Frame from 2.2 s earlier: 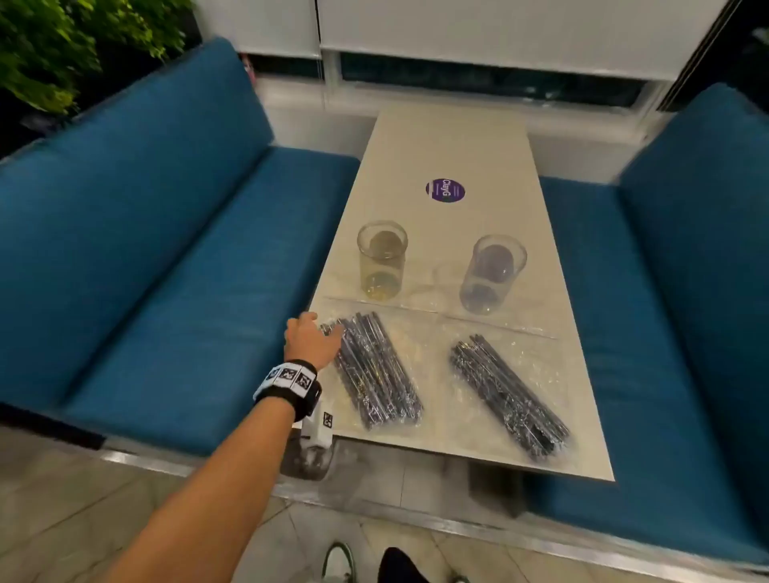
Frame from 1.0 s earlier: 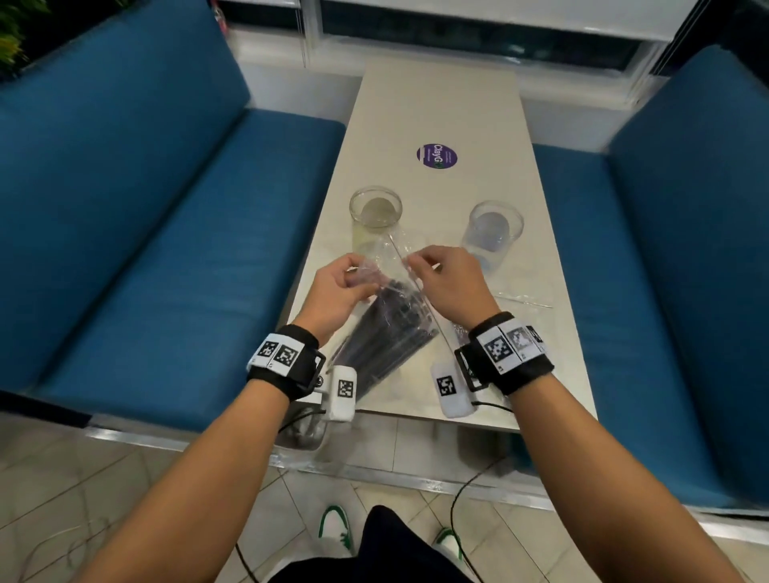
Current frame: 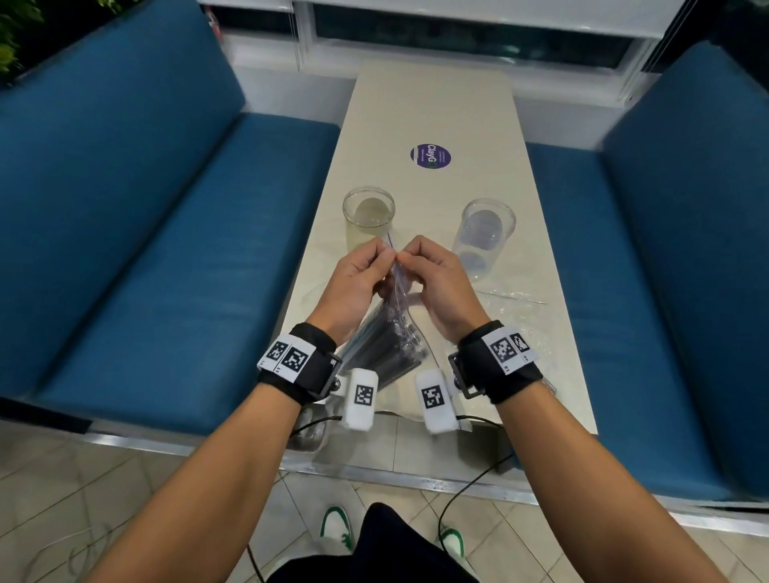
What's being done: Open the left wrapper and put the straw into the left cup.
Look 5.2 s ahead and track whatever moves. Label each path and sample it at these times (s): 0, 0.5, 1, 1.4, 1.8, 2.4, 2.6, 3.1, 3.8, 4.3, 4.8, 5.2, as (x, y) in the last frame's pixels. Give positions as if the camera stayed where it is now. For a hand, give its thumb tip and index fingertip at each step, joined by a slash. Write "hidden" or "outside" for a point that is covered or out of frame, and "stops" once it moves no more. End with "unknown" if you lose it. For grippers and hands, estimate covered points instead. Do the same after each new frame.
clear plastic zip bag: (389, 329) (386, 326) (388, 307) (404, 298) (402, 299) (405, 294) (404, 301) (395, 310) (391, 318) (414, 299) (462, 306) (434, 260)
bundle of wrapped black straws: (386, 343) (384, 338) (383, 319) (397, 312) (402, 309) (406, 302) (408, 305) (400, 319) (400, 302) (403, 291) (440, 300) (406, 259)
left hand: (392, 253)/(394, 272) (375, 242)/(381, 265) (372, 249)/(371, 257) (358, 247)/(360, 253) (342, 243)/(352, 244) (373, 255)/(362, 250) (363, 245)/(382, 267) (349, 265)/(356, 252) (371, 262)/(390, 266) (432, 253)/(414, 240) (482, 249)/(463, 244) (426, 209)/(397, 211)
right hand: (400, 259)/(404, 272) (399, 269)/(398, 280) (409, 262)/(419, 273) (459, 266)/(459, 271) (479, 284)/(473, 271) (447, 303)/(455, 254) (435, 310)/(441, 265) (389, 327)/(416, 272) (414, 293)/(431, 285) (446, 248)/(432, 247) (475, 273)/(469, 259) (469, 258)/(469, 258)

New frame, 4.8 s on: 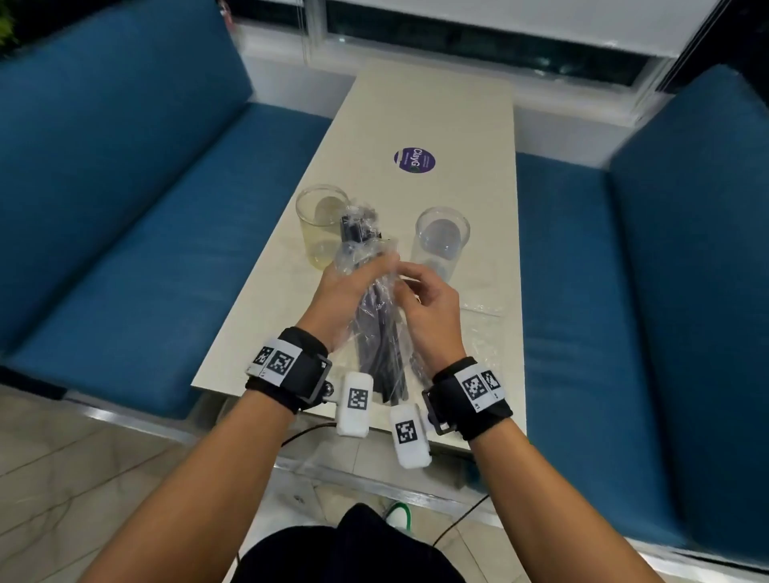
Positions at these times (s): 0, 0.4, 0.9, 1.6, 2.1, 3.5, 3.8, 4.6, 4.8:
clear plastic zip bag: (379, 315) (315, 233) (159, 169) (229, 88) (202, 85) (223, 80) (258, 56) (224, 223) (250, 255)
bundle of wrapped black straws: (374, 307) (343, 262) (323, 245) (372, 153) (341, 179) (333, 190) (329, 207) stops
left hand: (396, 258)/(388, 252) (346, 212)/(329, 211) (295, 196)/(300, 200) (287, 218)/(293, 225) (335, 225)/(309, 198) (341, 220)/(312, 196) (342, 222)/(302, 186) (335, 264)/(326, 246) (320, 276)/(318, 260)
right hand: (398, 283)/(394, 268) (381, 266)/(390, 266) (383, 233)/(382, 233) (396, 104)/(404, 106) (334, 137)/(342, 132) (359, 141)/(333, 115) (387, 101)/(380, 68) (324, 282)/(327, 282) (355, 305)/(350, 295)

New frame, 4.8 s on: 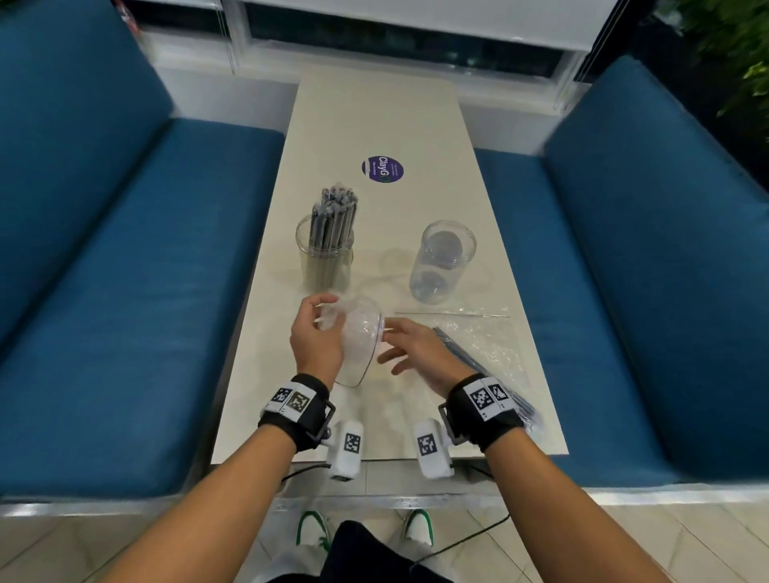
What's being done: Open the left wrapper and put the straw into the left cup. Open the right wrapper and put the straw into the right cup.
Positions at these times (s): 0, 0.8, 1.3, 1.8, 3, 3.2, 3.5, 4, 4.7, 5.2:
clear plastic zip bag: (356, 337) (376, 356) (355, 342) stops
clear plastic zip bag: (487, 363) (457, 376) (468, 336) (460, 304) (456, 353) (449, 344) (433, 341) (439, 337) (438, 330) (447, 327)
bundle of wrapped black straws: (483, 376) (453, 389) (469, 356) (462, 326) (450, 368) (443, 362) (421, 354) (428, 356) (430, 341) (438, 331)
left hand: (341, 315)/(337, 298) (374, 350)/(357, 321) (378, 328)/(375, 308) (370, 328)/(356, 283) (416, 278)/(423, 282) (410, 276)/(419, 280) (412, 279)/(422, 283) (431, 276)/(417, 278) (401, 272)/(412, 288) (386, 293)/(390, 295)
right hand: (386, 338)/(376, 328) (436, 332)/(445, 317) (454, 293)/(472, 290) (468, 270)/(465, 287) (432, 262)/(433, 294) (442, 268)/(440, 296) (447, 275)/(444, 298) (439, 282)/(439, 288) (465, 299)/(464, 301) (482, 318)/(481, 297)

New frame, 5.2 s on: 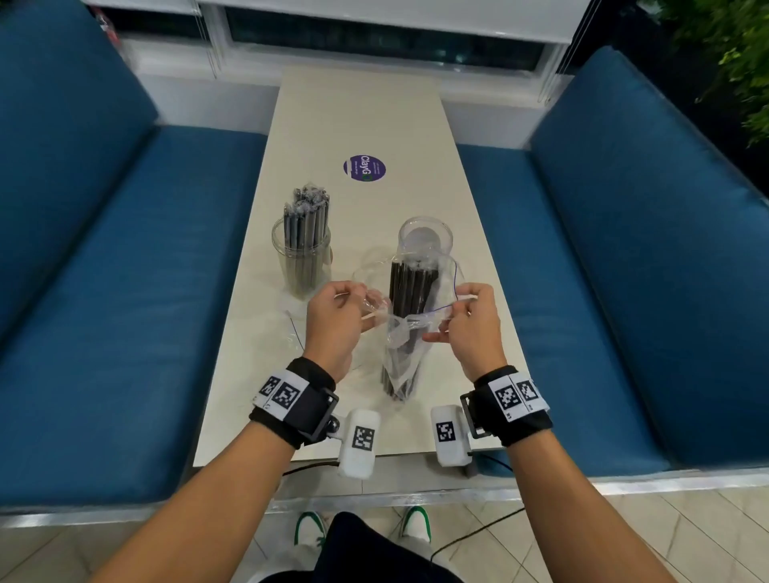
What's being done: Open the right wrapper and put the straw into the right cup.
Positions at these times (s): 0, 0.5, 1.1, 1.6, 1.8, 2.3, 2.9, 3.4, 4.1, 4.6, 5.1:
clear plastic zip bag: (411, 320) (404, 322) (411, 329) (415, 325) (422, 320) (432, 327) (446, 333) (444, 327) (435, 315) (436, 326) (433, 283)
bundle of wrapped black straws: (407, 325) (400, 326) (410, 342) (416, 330) (426, 315) (436, 310) (452, 312) (448, 310) (431, 311) (429, 323) (417, 274)
left hand: (359, 290)/(363, 291) (376, 274)/(392, 287) (385, 262)/(400, 276) (399, 242)/(403, 273) (398, 251)/(403, 274) (414, 258)/(416, 270) (459, 329)/(444, 273) (448, 316)/(430, 263) (450, 310)/(418, 256) (469, 306)/(441, 278) (427, 243)/(414, 242)
right hand: (456, 311)/(454, 290) (452, 327)/(440, 287) (404, 327)/(421, 286) (435, 311)/(432, 281) (417, 311)/(435, 273) (433, 321)/(446, 269) (454, 309)/(464, 267) (470, 322)/(468, 263) (477, 309)/(459, 278) (458, 297)/(454, 293) (446, 300)/(449, 295)

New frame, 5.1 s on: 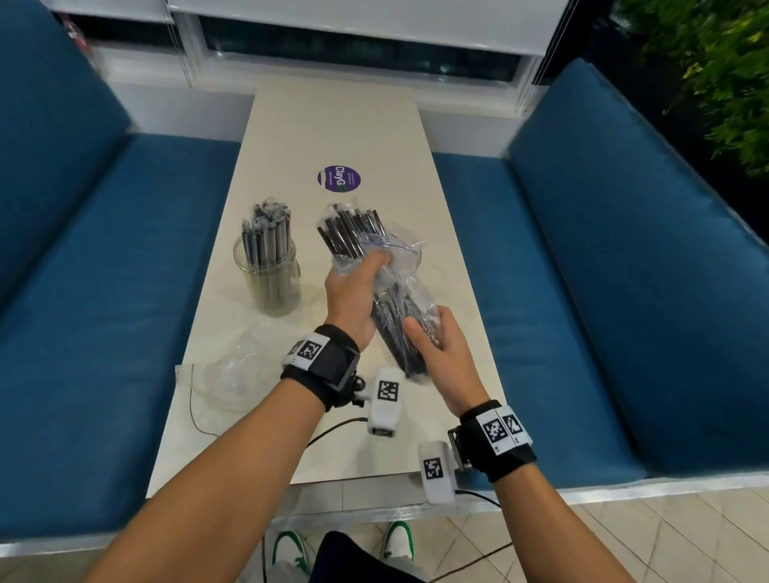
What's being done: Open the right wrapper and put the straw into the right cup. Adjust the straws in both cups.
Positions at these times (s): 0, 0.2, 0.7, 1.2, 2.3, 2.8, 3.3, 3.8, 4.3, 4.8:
clear plastic zip bag: (396, 301) (409, 288) (443, 234) (442, 194) (414, 181) (393, 166) (396, 155) (416, 154) (485, 211) (403, 318)
bundle of wrapped black straws: (384, 290) (391, 285) (414, 263) (438, 234) (415, 220) (397, 216) (395, 251) stops
left hand: (389, 261)/(379, 258) (403, 252)/(392, 247) (405, 233)/(413, 238) (402, 284)/(352, 244) (396, 277)/(385, 245) (407, 271)/(381, 241) (409, 270)/(379, 245) (408, 270)/(371, 237) (386, 274)/(364, 254) (406, 331)/(389, 313)
right hand: (408, 319)/(414, 312) (423, 312)/(434, 301) (469, 249)/(477, 254) (477, 204)/(486, 209) (410, 169)/(425, 162) (408, 173)/(409, 136) (409, 179)/(418, 149) (453, 159)/(449, 125) (543, 211)/(544, 196) (412, 321)/(394, 319)

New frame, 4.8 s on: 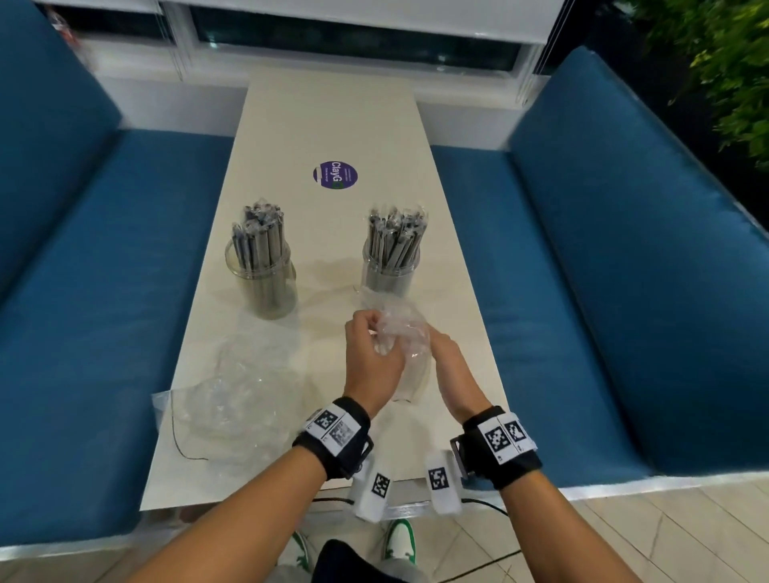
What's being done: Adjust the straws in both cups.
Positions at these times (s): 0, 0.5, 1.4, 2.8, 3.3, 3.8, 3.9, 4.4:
clear plastic zip bag: (399, 339) (392, 370) (431, 377) stops
left hand: (405, 336)/(387, 318) (383, 372)/(388, 350) (351, 293)/(358, 277) (407, 272)/(367, 237) stops
right hand: (411, 328)/(392, 325) (402, 385)/(395, 363) (420, 262)/(420, 251) (366, 207)/(377, 181) (403, 198)/(396, 222) (366, 214)/(370, 212) (386, 208)/(382, 211) (385, 217)/(392, 204)

